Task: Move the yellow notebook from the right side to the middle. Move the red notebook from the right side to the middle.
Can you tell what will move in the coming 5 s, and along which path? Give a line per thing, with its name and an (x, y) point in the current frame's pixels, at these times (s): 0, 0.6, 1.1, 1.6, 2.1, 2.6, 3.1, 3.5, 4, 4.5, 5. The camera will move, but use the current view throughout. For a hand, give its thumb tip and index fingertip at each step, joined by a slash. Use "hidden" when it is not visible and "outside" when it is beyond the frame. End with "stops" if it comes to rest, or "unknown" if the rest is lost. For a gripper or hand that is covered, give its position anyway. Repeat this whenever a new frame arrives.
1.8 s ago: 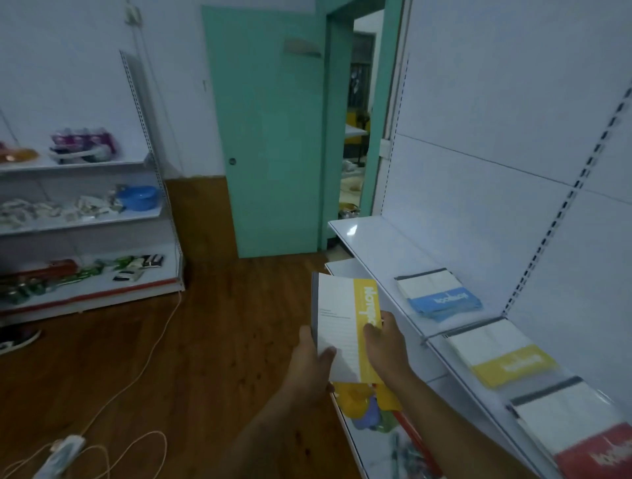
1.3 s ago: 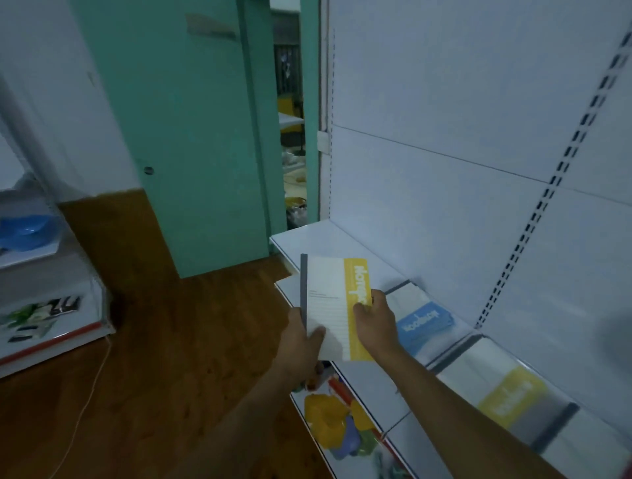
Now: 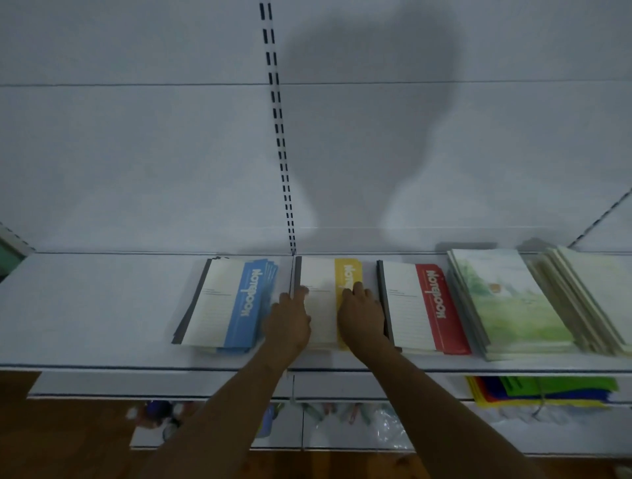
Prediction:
small bunch of red notebooks: hidden outside outside outside outside outside outside outside outside (612, 412) outside
left hand: (308, 313)/(305, 288) (417, 288)/(405, 282) outside outside outside outside outside outside outside outside outside
right hand: (345, 299)/(346, 291) (423, 294)/(431, 286) outside outside outside outside outside outside outside outside/(626, 347) outside

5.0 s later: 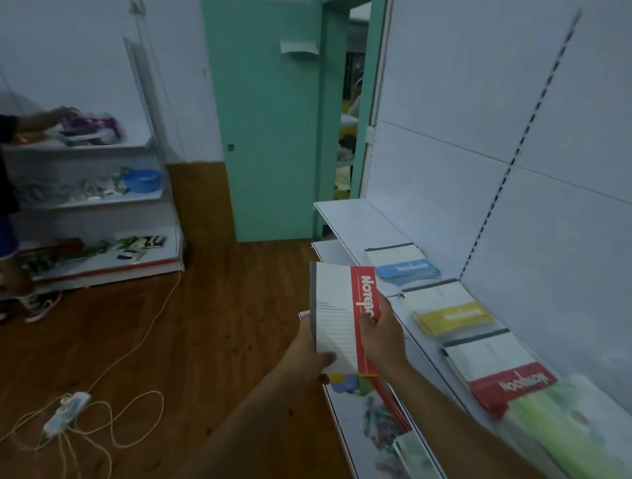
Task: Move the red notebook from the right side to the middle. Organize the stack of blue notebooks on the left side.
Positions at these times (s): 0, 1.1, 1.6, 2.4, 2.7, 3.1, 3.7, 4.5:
small bunch of red notebooks: (345, 318) (493, 349) (490, 370) hidden hidden hidden hidden hidden
stack of blue notebooks: (401, 264) (401, 264) (401, 264) (401, 264) (397, 268) (400, 271) (397, 267) (391, 222)
left hand: (338, 349)/(327, 312) (468, 321)/(471, 316) (465, 338)/(467, 339) (428, 260)/(428, 260) (388, 235)/(389, 235) (389, 243)/(391, 245) (398, 242)/(398, 246) (394, 196)/(400, 199)
right hand: (361, 306)/(370, 291) (513, 332)/(532, 344) (501, 358)/(527, 359) (451, 278)/(459, 282) (403, 248)/(417, 253) (403, 257)/(424, 269) (412, 247)/(412, 261) (412, 206)/(403, 213)

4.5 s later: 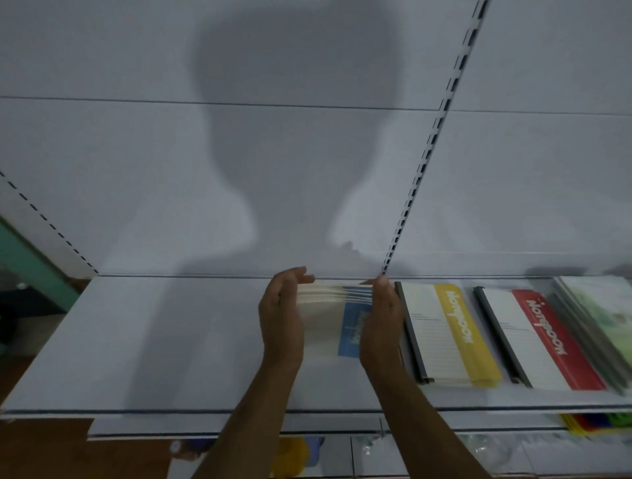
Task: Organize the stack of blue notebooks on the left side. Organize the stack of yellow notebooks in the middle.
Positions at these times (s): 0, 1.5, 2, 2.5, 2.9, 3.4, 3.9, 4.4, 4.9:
stack of blue notebooks: (333, 318) (346, 322) (348, 333) (343, 334) (340, 327) (322, 330) (317, 339) stops
left hand: (295, 273)/(303, 266) (311, 279)/(332, 278) (296, 310)/(320, 310) (298, 316)/(319, 314) (272, 310)/(299, 317) (289, 332)/(286, 340) (351, 313)/(340, 303) (437, 320)/(416, 320) (420, 278)/(411, 295)
right hand: (376, 273)/(361, 294) (385, 282)/(372, 295) (395, 312)/(386, 307) (382, 329)/(370, 332) (400, 304)/(366, 316) (349, 324)/(356, 332) (406, 308)/(409, 302) (452, 320)/(469, 310) (463, 295)/(451, 307)

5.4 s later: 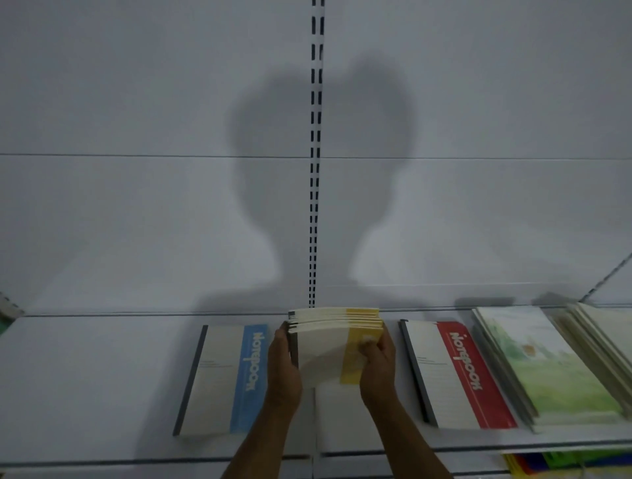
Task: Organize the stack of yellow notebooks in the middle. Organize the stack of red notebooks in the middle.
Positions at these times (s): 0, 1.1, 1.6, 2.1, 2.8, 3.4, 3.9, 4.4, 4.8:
stack of yellow notebooks: (335, 346) (332, 339) (329, 339) (334, 338) (332, 342) (338, 346) (332, 368) (325, 374) (321, 373)
left hand: (282, 323)/(303, 318) (299, 296)/(317, 289) (299, 300)/(313, 290) (305, 299)/(320, 291) (300, 307)/(318, 296) (283, 333)/(313, 331) (301, 362)/(289, 363) (296, 370)/(292, 373) (308, 362)/(282, 355)
right hand: (359, 337)/(354, 326) (376, 302)/(358, 311) (374, 301)/(355, 312) (375, 303)/(362, 315) (377, 307)/(360, 322) (381, 341)/(355, 346) (365, 366)/(366, 375) (355, 366)/(361, 373) (354, 362)/(366, 359)

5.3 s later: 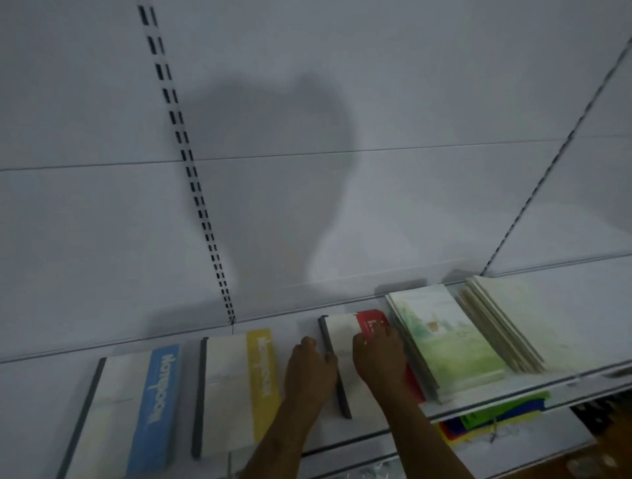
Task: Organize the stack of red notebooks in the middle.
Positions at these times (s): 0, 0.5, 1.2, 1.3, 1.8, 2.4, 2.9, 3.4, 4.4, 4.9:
stack of red notebooks: (367, 361) (367, 358) (335, 329) (338, 336) (343, 338) (345, 336) (352, 342) stops
left hand: (330, 348)/(314, 338) (357, 344)/(335, 349) (320, 336)/(319, 312) (324, 327)/(317, 308) (307, 299)/(321, 289) (305, 302)/(325, 296) (311, 310)/(325, 309) (318, 314)/(334, 308) (291, 303)/(321, 294) (281, 301)/(322, 294)
right hand: (359, 333)/(372, 325) (367, 340)/(391, 326) (377, 296)/(355, 308) (382, 301)/(358, 313) (379, 296)/(364, 301) (384, 289)/(369, 305) (387, 293)/(376, 315) (392, 305)/(378, 319) (406, 295)/(374, 299) (411, 300)/(367, 301)

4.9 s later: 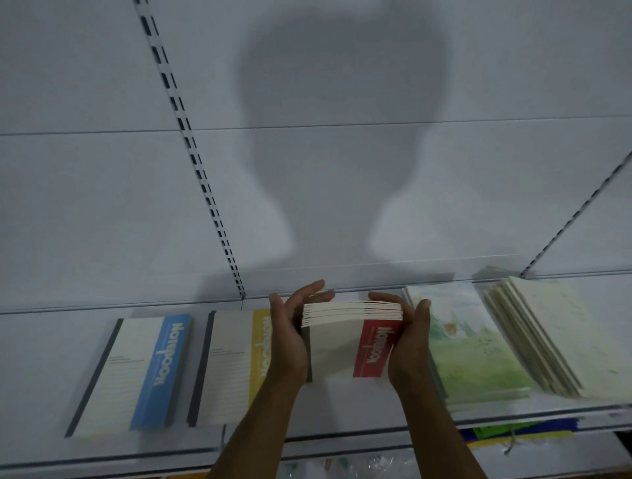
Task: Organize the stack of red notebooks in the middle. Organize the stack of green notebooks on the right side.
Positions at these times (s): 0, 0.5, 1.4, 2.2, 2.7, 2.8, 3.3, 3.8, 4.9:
stack of red notebooks: (351, 340) (351, 338) (352, 333) (334, 364) (342, 352) stops
left hand: (274, 288)/(323, 284) (285, 295)/(327, 303) (285, 296)/(327, 307) (263, 298)/(274, 316) (317, 347)/(310, 337) (316, 348)/(309, 335) (225, 324)/(212, 312) (211, 333)/(205, 338) (216, 327)/(198, 330)
right hand: (421, 301)/(372, 296) (405, 303)/(370, 314) (406, 302)/(379, 316) (369, 316)/(362, 331) (370, 314)/(371, 340) (369, 316)/(371, 342) (265, 323)/(277, 309) (257, 349)/(266, 346) (261, 329)/(278, 307)

